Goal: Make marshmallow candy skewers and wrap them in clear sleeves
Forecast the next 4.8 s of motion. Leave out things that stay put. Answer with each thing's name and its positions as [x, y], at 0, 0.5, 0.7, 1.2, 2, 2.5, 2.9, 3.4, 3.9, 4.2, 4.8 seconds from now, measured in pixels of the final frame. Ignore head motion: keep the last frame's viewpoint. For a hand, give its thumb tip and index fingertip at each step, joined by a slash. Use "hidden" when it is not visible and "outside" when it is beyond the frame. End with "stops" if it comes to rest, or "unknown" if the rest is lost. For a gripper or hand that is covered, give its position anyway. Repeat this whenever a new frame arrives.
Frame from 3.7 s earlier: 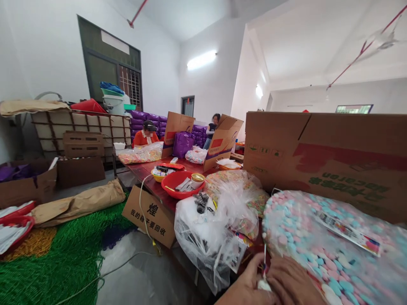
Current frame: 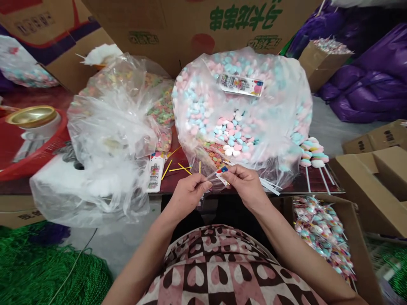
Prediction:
clear printed sleeve: [214, 178] [217, 178] [217, 179] [226, 179] [217, 172] [209, 171] [205, 170] [204, 174] [207, 177] [209, 179] [206, 175]
pastel marshmallow skewer: hidden hidden hidden hidden [294, 148] [336, 144] [258, 169] [243, 178] [243, 186] [242, 187] [249, 173]
left hand: [210, 182]/[206, 190] [211, 180]/[209, 183] [210, 176]/[205, 187] [223, 169]/[216, 182] [217, 166]/[210, 179] [206, 162]/[204, 174] [195, 166]/[197, 175] [191, 168]/[192, 180] [194, 170]/[194, 181] [196, 172]/[195, 183] [194, 171]/[192, 180]
right hand: [221, 173]/[225, 179] [224, 172]/[229, 180] [227, 174]/[228, 177] [271, 172]/[262, 182] [282, 157]/[282, 165] [327, 148]/[317, 149] [266, 180]/[261, 172] [254, 183]/[247, 180] [253, 189]/[246, 187] [252, 190]/[246, 187] [259, 178]/[252, 177]

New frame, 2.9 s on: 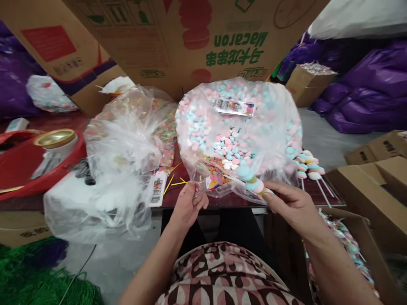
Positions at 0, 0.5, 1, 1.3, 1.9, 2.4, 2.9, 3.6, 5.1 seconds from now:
clear printed sleeve: [206, 184] [203, 188] [206, 192] [208, 193] [205, 189] [216, 199] [219, 199] [216, 200] [204, 194]
pastel marshmallow skewer: [254, 182] [240, 191] [242, 199] [241, 200] [246, 186] [228, 181] [233, 177] [235, 178] [226, 182]
left hand: [195, 180]/[198, 189] [192, 182]/[193, 193] [195, 184]/[195, 195] [197, 186]/[197, 196] [195, 184]/[194, 194] [207, 192]/[206, 203] [210, 195]/[207, 201] [206, 191]/[204, 205] [195, 184]/[196, 195]
right hand: [262, 193]/[256, 185] [251, 196]/[245, 193] [251, 202]/[245, 200] [250, 203]/[245, 200] [256, 191]/[250, 190] [223, 199]/[222, 180] [230, 191]/[227, 187] [226, 193]/[228, 187] [228, 195]/[224, 183]

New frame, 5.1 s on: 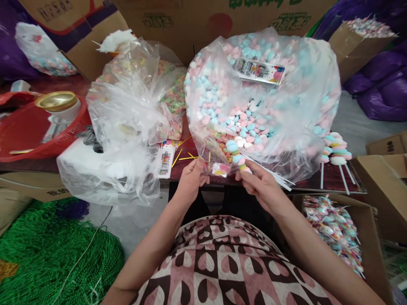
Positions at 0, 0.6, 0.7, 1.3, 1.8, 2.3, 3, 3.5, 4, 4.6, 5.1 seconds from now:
clear printed sleeve: [213, 169] [206, 166] [206, 164] [213, 173] [213, 171] [212, 172] [208, 161] [204, 164] [207, 163] [188, 151] [178, 155]
pastel marshmallow skewer: [238, 158] [240, 175] [239, 176] [236, 184] [235, 181] [235, 184] [224, 178] [217, 183] [219, 178] [207, 165] [199, 167]
left hand: [205, 157]/[204, 170] [200, 154]/[200, 168] [199, 152]/[199, 167] [208, 162]/[205, 174] [210, 163]/[201, 174] [208, 162]/[201, 172] [208, 169]/[210, 148] [217, 165]/[215, 161] [220, 168]/[219, 160] [202, 148]/[209, 153] [176, 145]/[194, 139]
right hand: [240, 172]/[235, 160] [246, 185]/[236, 171] [245, 186]/[236, 173] [246, 190]/[234, 180] [240, 190]/[230, 171] [236, 190]/[228, 181] [228, 185]/[219, 170] [222, 194]/[218, 179] [227, 197]/[222, 201] [224, 180]/[220, 182] [216, 180]/[215, 184]

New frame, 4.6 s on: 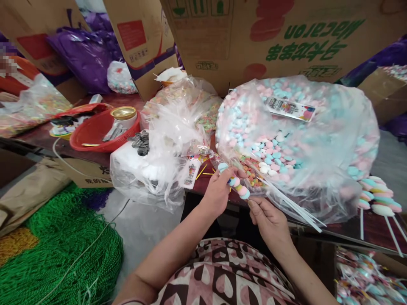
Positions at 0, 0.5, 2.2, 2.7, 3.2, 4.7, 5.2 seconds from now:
clear printed sleeve: [221, 166] [215, 168] [199, 192] [220, 180] [233, 179] [227, 161] [227, 172]
pastel marshmallow skewer: [235, 182] [228, 182] [216, 208] [237, 199] [244, 194] [238, 185] [234, 182]
left hand: [234, 166]/[239, 172] [217, 160]/[229, 157] [209, 182]/[209, 177] [235, 180]/[228, 167] [236, 163]/[235, 161] [246, 177]/[234, 160] [236, 159]/[228, 149]

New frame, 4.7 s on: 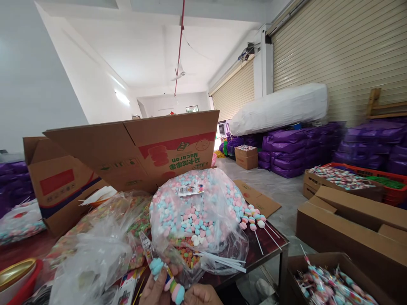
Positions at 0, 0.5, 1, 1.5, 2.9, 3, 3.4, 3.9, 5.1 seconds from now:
clear printed sleeve: [153, 261] [156, 274] [151, 267] [150, 278] [156, 263] [154, 268] [161, 267] [151, 267] [179, 266]
pastel marshmallow skewer: [167, 281] [165, 281] [165, 281] [167, 286] [158, 264] [155, 268] [162, 267] [151, 269] [179, 267]
left hand: [166, 267]/[163, 255] [157, 254]/[156, 248] [168, 261]/[167, 254] [161, 264]/[167, 269] [168, 276]/[169, 292] [167, 276]/[169, 292] [151, 279]/[165, 289] [160, 268]/[166, 265] [178, 291]/[179, 304]

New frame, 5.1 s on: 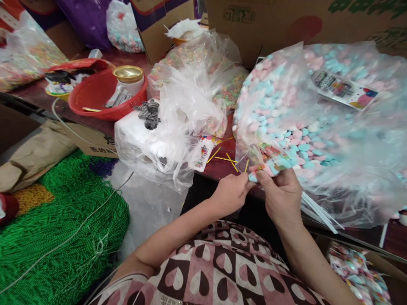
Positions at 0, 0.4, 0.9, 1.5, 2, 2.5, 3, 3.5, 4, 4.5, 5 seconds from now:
clear printed sleeve: [270, 168] [203, 134] [207, 137] [232, 143] [245, 150] [252, 156] [253, 152] [245, 148] [249, 148] [257, 187] [237, 151]
pastel marshmallow skewer: [268, 169] [203, 137] [207, 139] [232, 144] [244, 151] [250, 158] [251, 153] [244, 150] [248, 150] [257, 187] [239, 154]
gold twist tie: [225, 159] [225, 159] [231, 157] [227, 160] [228, 163] [241, 175] [242, 173] [239, 167] [245, 176] [249, 178] [254, 182]
left hand: [255, 182]/[249, 188] [206, 152]/[210, 161] [210, 154]/[213, 163] [233, 159]/[229, 169] [234, 163]/[235, 176] [240, 170]/[241, 185] [241, 166]/[241, 182] [238, 157]/[235, 171] [242, 162]/[240, 176] [250, 173]/[266, 168] [219, 146]/[252, 166]
right hand: [258, 169]/[261, 163] [234, 163]/[233, 162] [238, 154]/[238, 157] [238, 166]/[235, 167] [236, 166]/[237, 171] [242, 171]/[241, 172] [242, 167]/[242, 173] [243, 165]/[242, 172] [244, 168]/[243, 172] [250, 167]/[249, 168] [256, 172]/[252, 175]

